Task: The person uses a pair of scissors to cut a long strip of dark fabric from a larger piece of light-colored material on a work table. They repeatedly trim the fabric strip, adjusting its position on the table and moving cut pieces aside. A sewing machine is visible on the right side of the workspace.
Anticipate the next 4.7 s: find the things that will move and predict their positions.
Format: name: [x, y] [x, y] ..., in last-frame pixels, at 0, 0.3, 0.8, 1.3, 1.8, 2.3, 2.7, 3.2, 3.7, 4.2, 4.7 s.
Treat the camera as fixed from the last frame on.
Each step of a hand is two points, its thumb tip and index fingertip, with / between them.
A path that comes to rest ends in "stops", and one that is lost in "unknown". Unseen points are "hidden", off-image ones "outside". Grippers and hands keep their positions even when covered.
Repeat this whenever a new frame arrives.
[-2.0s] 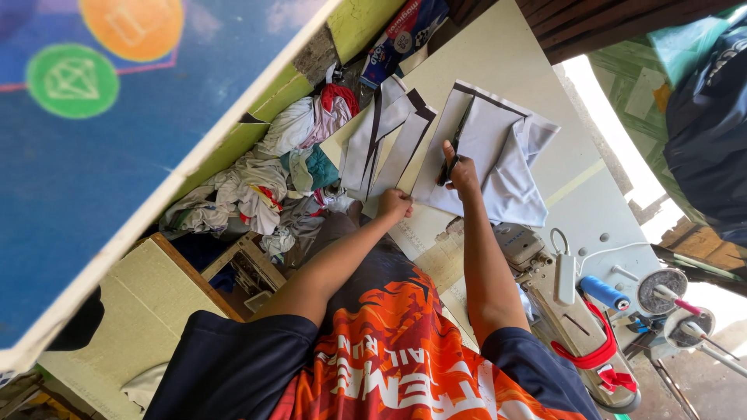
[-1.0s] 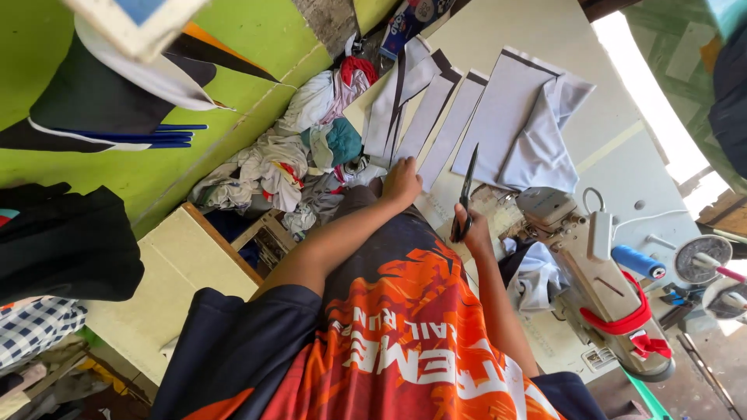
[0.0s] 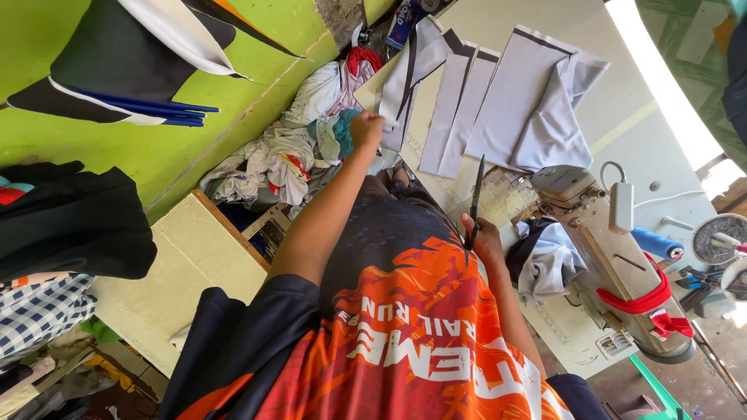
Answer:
black scissors: [475, 205] [475, 206] [475, 208] [477, 210] [485, 210] [490, 205] [492, 210] [494, 210] [469, 206] [456, 185] [455, 175]
large pale grey fabric with dark edge: [537, 103] [537, 103] [537, 103] [537, 103] [537, 103] [537, 103] [537, 103] [530, 106] [502, 93] stops
bunch of grey and black fabric strips: [407, 84] [408, 81] [405, 78] [446, 82] [453, 83] [422, 105] [407, 86] [414, 93] stops
left hand: [383, 119]/[381, 119] [384, 116]/[379, 117] [373, 121]/[370, 117] [464, 135]/[447, 96] [434, 108]/[436, 98] [421, 95]/[423, 77] [448, 109]/[455, 79] [485, 124]/[504, 98] [449, 116]/[448, 107] [442, 134]/[439, 147] [440, 141]/[438, 142]
right hand: [459, 214]/[463, 235] [459, 213]/[462, 235] [459, 216]/[463, 237] [462, 218]/[466, 239] [467, 222]/[472, 242] [475, 217]/[478, 236] [476, 220]/[479, 239] [476, 216]/[478, 236] [462, 219]/[462, 238] [450, 188]/[442, 205] [441, 181]/[439, 196]

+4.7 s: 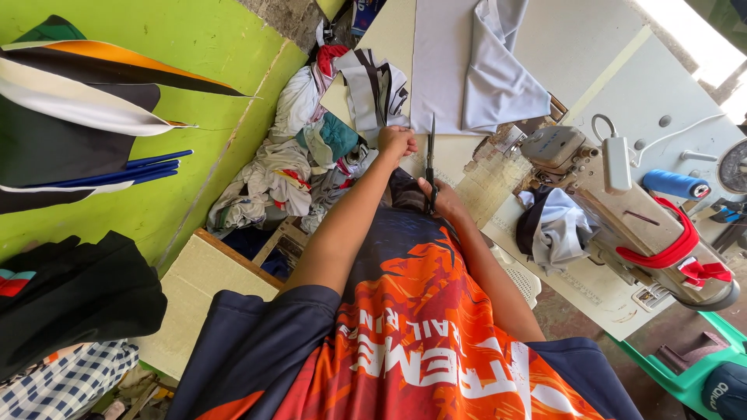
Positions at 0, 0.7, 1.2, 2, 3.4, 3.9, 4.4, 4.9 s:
black scissors: [430, 166] [431, 164] [430, 165] [431, 144] [429, 105] [427, 99] [429, 83] [428, 64]
right hand: [414, 176]/[421, 189] [416, 175]/[422, 188] [418, 176]/[424, 193] [419, 155]/[426, 173] [411, 111]/[423, 136] [409, 109]/[421, 135] [413, 89]/[423, 119] [409, 68]/[422, 100]

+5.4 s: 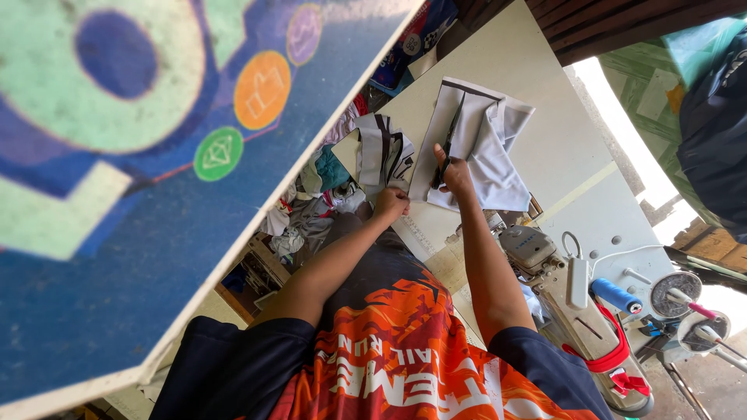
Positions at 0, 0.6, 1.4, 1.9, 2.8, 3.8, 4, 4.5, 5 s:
black scissors: [448, 144] [450, 131] [446, 223] [441, 254] [442, 240] [446, 229] [446, 227] [449, 214] [456, 202]
large pale grey fabric with dark edge: [475, 147] [477, 147] [492, 157] [486, 159] stops
left hand: [408, 201]/[411, 200] [406, 201]/[410, 201] [390, 167]/[392, 164] [427, 203]/[423, 213] [431, 203]/[429, 206] stops
right hand: [431, 142]/[435, 171] [432, 129]/[436, 161] [435, 232]/[435, 252] [436, 256]/[427, 278] [430, 250]/[428, 264] [433, 238]/[433, 254] [432, 236]/[433, 254] [436, 220]/[436, 239] [442, 203]/[442, 225]

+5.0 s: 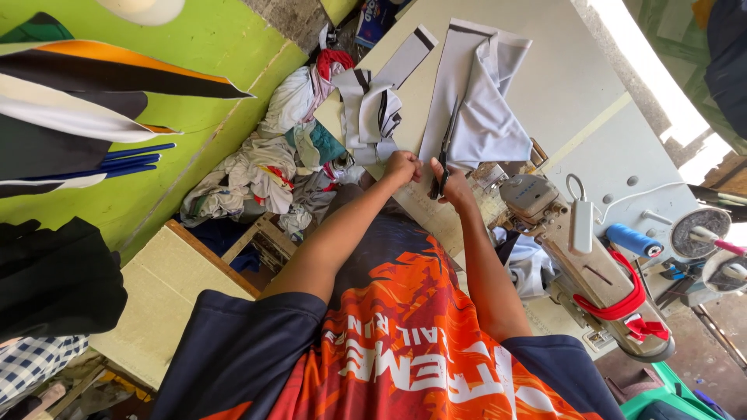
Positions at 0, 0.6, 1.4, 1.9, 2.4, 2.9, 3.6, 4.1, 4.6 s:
black scissors: [445, 152] [449, 137] [456, 113] [458, 105] [457, 98] [458, 86] [462, 85] [462, 192] [489, 148]
large pale grey fabric with dark edge: [476, 99] [478, 98] [478, 98] [480, 97] [479, 97] [480, 96] [492, 105] [492, 105] [497, 110]
grey fabric strip with black tip: hidden hidden hidden hidden hidden hidden [443, 94] [378, 101] [380, 83]
left hand: [423, 163]/[422, 167] [423, 163]/[422, 165] [422, 162]/[423, 163] [423, 163]/[422, 162] [421, 163]/[421, 165] [420, 164]/[421, 165] [427, 151]/[428, 153] [374, 160]/[367, 150] [452, 150]/[463, 132]
right hand: [429, 154]/[433, 179] [433, 141]/[437, 166] [436, 118]/[441, 148] [438, 108]/[444, 140] [438, 101]/[446, 129] [440, 85]/[447, 117] [449, 84]/[448, 116] [448, 203]/[451, 221] [458, 161]/[468, 170]

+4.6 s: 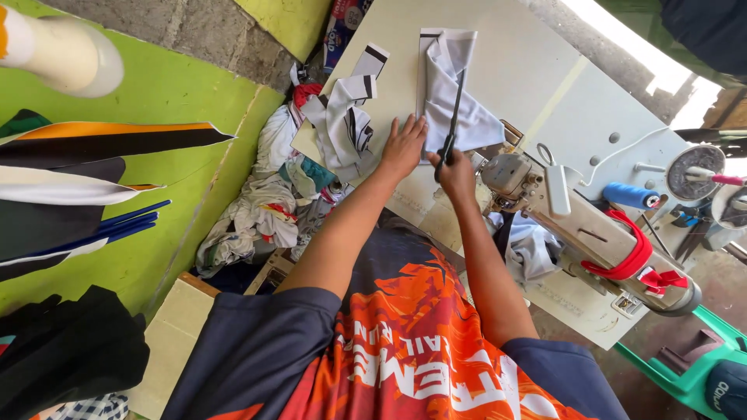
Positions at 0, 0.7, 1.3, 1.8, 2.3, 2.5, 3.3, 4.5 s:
black scissors: [451, 134] [482, 118] [471, 208] hidden hidden hidden hidden [467, 214]
large pale grey fabric with dark edge: [455, 99] [447, 100] [419, 114] [422, 111] [428, 101] [461, 90] [460, 83] [454, 105]
left hand: [421, 146]/[427, 127] [406, 147]/[417, 128] [398, 119]/[400, 111] [412, 84]/[416, 78] [430, 59]/[430, 61] [477, 45]/[503, 3] [398, 150]/[405, 134] [342, 161]/[341, 145]
right hand: [424, 153]/[437, 160] [454, 124]/[461, 136] [472, 239]/[480, 225] [449, 139]/[452, 117] [479, 111]/[483, 110] [507, 110]/[535, 104] [451, 149]/[465, 135] [470, 249]/[478, 235]

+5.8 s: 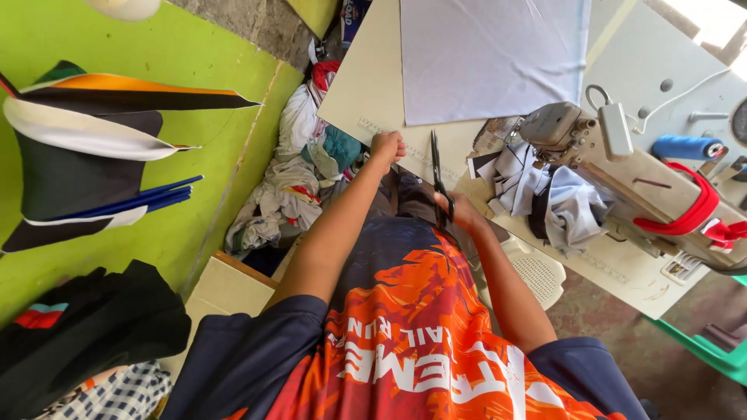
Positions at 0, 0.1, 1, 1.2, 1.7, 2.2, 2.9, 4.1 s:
black scissors: [438, 178] [433, 170] [422, 151] [423, 150] [425, 150] [423, 139] [420, 119] [418, 84]
large pale grey fabric with dark edge: [493, 52] [490, 54] [484, 38] stops
right hand: [433, 195]/[439, 208] [428, 181]/[432, 197] [410, 164]/[421, 180] [411, 165]/[423, 180] [414, 165]/[424, 181] [413, 149]/[423, 169] [405, 130]/[418, 152] [404, 93]/[417, 119]

